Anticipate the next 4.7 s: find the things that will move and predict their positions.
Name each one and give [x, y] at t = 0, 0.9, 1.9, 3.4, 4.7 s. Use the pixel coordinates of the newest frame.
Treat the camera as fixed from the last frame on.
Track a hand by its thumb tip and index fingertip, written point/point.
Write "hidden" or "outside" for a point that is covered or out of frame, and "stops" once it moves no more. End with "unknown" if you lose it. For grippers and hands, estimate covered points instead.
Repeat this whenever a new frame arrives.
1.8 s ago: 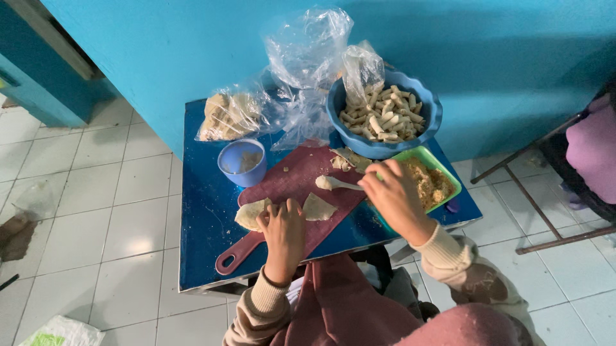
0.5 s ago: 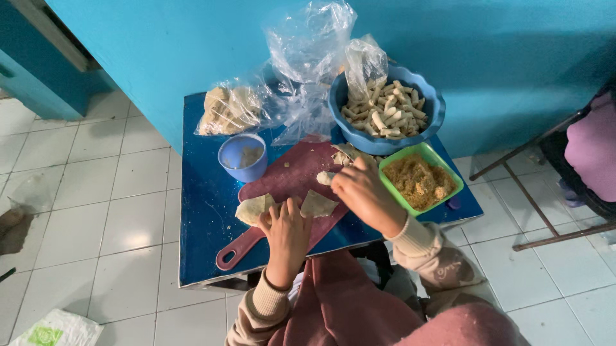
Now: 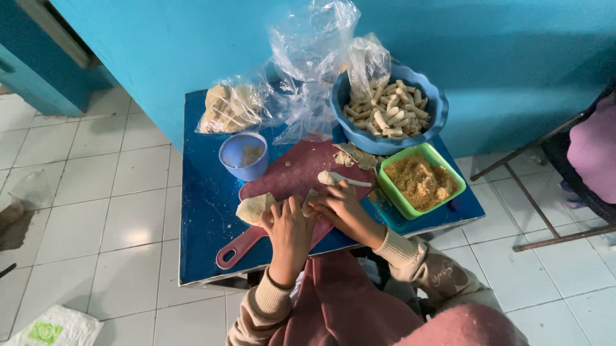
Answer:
left hand: [314, 215]/[300, 201] [311, 211]/[304, 199] [315, 210]/[306, 198] [313, 209]/[308, 193] [271, 208]/[267, 184]
right hand: [317, 210]/[310, 202] [333, 203]/[328, 193] [323, 218]/[316, 207] [324, 209]/[317, 195] [313, 193]/[310, 182]

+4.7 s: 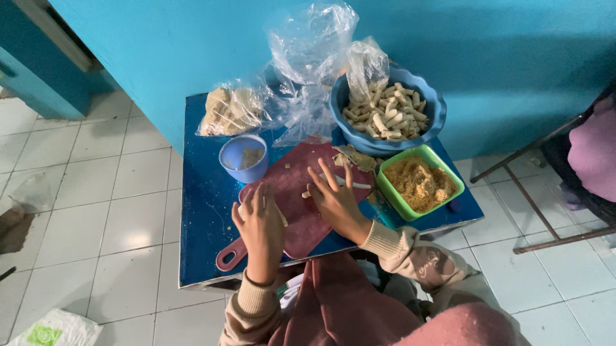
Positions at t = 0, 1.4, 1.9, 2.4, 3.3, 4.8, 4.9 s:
white plastic spoon: [338, 181] [338, 181] [338, 181] [325, 183] [336, 172] stops
thin triangular pastry wrapper: hidden [276, 198] [320, 205] [318, 206] [320, 203] [326, 209] [323, 207]
left hand: [271, 210]/[267, 186] [281, 199]/[274, 195] [312, 201]/[311, 189] [305, 211]/[304, 199] [325, 206]/[323, 205] [322, 208]/[317, 208] [314, 200]/[310, 202]
right hand: [313, 196]/[309, 184] [353, 145]/[358, 145] [352, 184]/[340, 169] [342, 188]/[330, 177] [338, 187]/[340, 178] stops

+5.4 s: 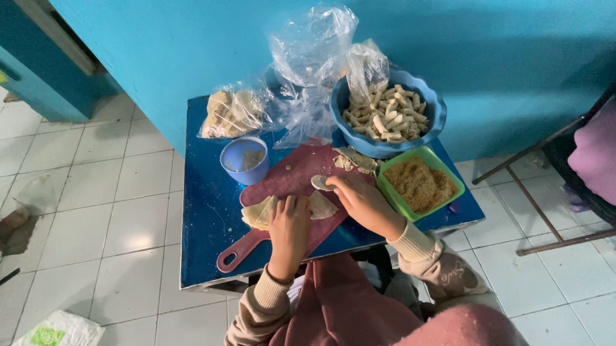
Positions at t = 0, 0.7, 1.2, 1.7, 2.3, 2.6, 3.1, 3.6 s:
small torn pastry scrap: hidden hidden hidden hidden hidden [338, 151] [330, 163] [310, 195]
right hand: [338, 193]/[331, 183] [334, 198]/[322, 189] [334, 202]/[323, 191] [336, 188]/[332, 180] [348, 165]/[349, 160] [349, 157]/[350, 155] [333, 169]/[338, 167] [324, 203]/[325, 199]

